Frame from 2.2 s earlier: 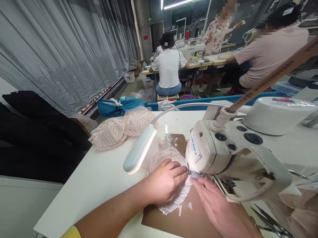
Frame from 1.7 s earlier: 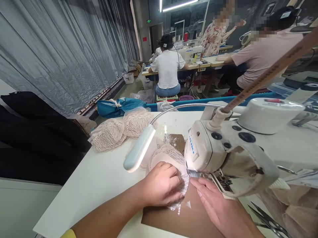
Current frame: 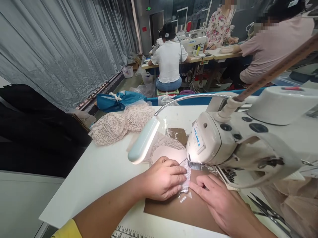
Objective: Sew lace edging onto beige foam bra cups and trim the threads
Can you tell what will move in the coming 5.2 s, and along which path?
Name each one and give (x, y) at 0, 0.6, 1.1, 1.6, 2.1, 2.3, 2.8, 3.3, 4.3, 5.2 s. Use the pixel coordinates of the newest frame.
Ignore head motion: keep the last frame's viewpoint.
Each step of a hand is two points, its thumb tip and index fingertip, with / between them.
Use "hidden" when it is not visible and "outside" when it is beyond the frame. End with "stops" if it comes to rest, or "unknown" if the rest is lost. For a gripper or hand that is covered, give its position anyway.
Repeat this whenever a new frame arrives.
beige foam bra cup with lace: (169, 162) (169, 162) (169, 162) (169, 161) (168, 160) (169, 159) (169, 159) (169, 159) (168, 154) (165, 149)
left hand: (183, 189)/(188, 180) (185, 193)/(186, 188) (183, 193)/(185, 188) (181, 198)/(187, 196) (185, 183)/(189, 176) (185, 182)/(190, 173) (184, 183)/(190, 172) (183, 181)/(189, 170) (181, 180)/(191, 175) (178, 173)/(187, 167)
right hand: (206, 193)/(186, 182) (208, 199)/(186, 191) (207, 198)/(185, 189) (206, 197)/(189, 191) (207, 203)/(188, 196) (208, 203)/(191, 198) (206, 201)/(190, 196) (207, 195)/(190, 191) (209, 181)/(192, 171) (210, 183)/(190, 171)

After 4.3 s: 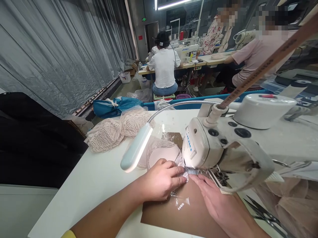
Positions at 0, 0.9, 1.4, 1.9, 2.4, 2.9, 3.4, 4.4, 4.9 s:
beige foam bra cup with lace: (164, 159) (161, 154) (161, 153) (129, 171) stops
beige foam bra cup with lace: hidden hidden hidden (170, 189) (171, 187) (171, 184) (170, 178) (168, 172) (165, 167)
left hand: (178, 185)/(187, 179) (175, 178)/(184, 171) (174, 177)/(183, 171) (178, 187)/(174, 185) (186, 191)/(189, 181) (186, 194)/(187, 180) (187, 192)/(187, 177) (185, 191)/(188, 177) (179, 183)/(184, 175)
right hand: (205, 185)/(189, 175) (207, 187)/(187, 175) (207, 185)/(189, 176) (205, 185)/(191, 176) (203, 194)/(188, 186) (203, 201)/(189, 194) (203, 198)/(189, 191) (201, 198)/(190, 193) (199, 193)/(188, 186)

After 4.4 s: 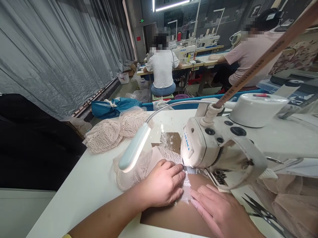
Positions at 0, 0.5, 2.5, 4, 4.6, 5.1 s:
beige foam bra cup with lace: (166, 172) (163, 167) (169, 234) (170, 237) (172, 235) (174, 235)
black thread snips: (261, 212) (261, 212) hidden (202, 212) (200, 217) (191, 197)
left hand: (184, 190)/(187, 176) (177, 182)/(183, 175) (176, 199)/(176, 191) (177, 204)/(177, 199) (165, 206)/(173, 193) (172, 208)/(179, 188)
right hand: (199, 197)/(189, 192) (198, 192)/(187, 185) unknown

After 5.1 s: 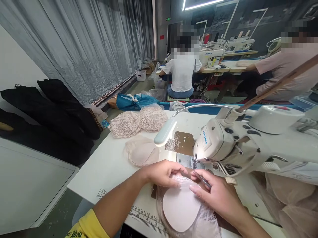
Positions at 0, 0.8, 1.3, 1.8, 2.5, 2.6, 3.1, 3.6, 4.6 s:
beige foam bra cup with lace: (143, 152) (143, 152) (149, 158) (158, 185) (168, 200) (169, 200) (170, 203) (173, 201) (170, 200)
beige foam bra cup with lace: (183, 206) (190, 212) (187, 198) (211, 213) stops
black thread snips: (203, 180) (208, 193) hidden hidden (199, 177) (199, 178) (190, 181) (201, 189) (192, 180)
left hand: (181, 189)/(189, 177) (176, 201)/(175, 190) (157, 154)/(156, 143) (172, 165)/(170, 165) (186, 186)/(182, 183) (187, 186)/(185, 184) (189, 186)/(186, 187) (166, 193)/(165, 183) (186, 184)/(184, 182)
right hand: (192, 183)/(195, 179) (195, 191)/(196, 198) (198, 208)/(182, 199) unknown

